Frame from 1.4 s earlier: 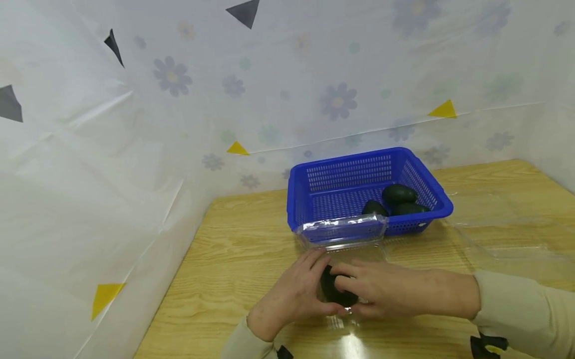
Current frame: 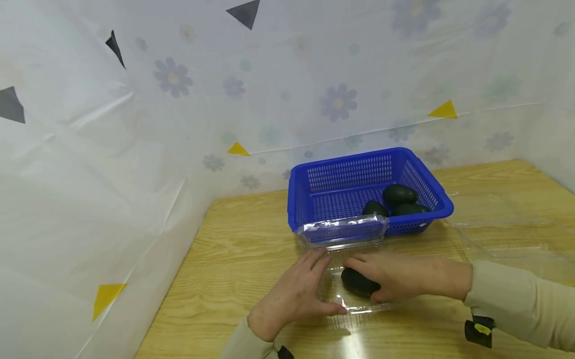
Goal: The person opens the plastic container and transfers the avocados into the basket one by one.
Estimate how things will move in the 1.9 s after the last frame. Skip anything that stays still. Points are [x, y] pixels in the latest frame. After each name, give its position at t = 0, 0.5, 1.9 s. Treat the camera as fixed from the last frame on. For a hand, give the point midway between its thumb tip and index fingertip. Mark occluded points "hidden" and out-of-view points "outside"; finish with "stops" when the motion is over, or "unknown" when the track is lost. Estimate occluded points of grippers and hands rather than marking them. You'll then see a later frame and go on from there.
dark green avocado: [360, 282] [358, 277] [377, 239]
right hand: [359, 284] [354, 280] [365, 248]

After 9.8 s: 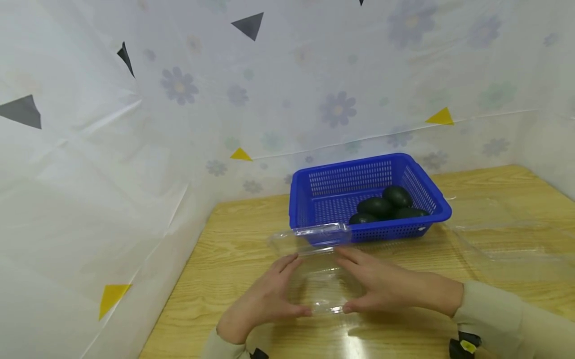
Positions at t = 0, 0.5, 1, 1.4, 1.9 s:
clear plastic clamshell container: [319, 270] [303, 272] [283, 273] [269, 271] [263, 263]
left hand: [310, 284] [293, 284] [276, 285] [265, 286] [256, 283]
right hand: [339, 282] [323, 281] [306, 282] [293, 283] [283, 278]

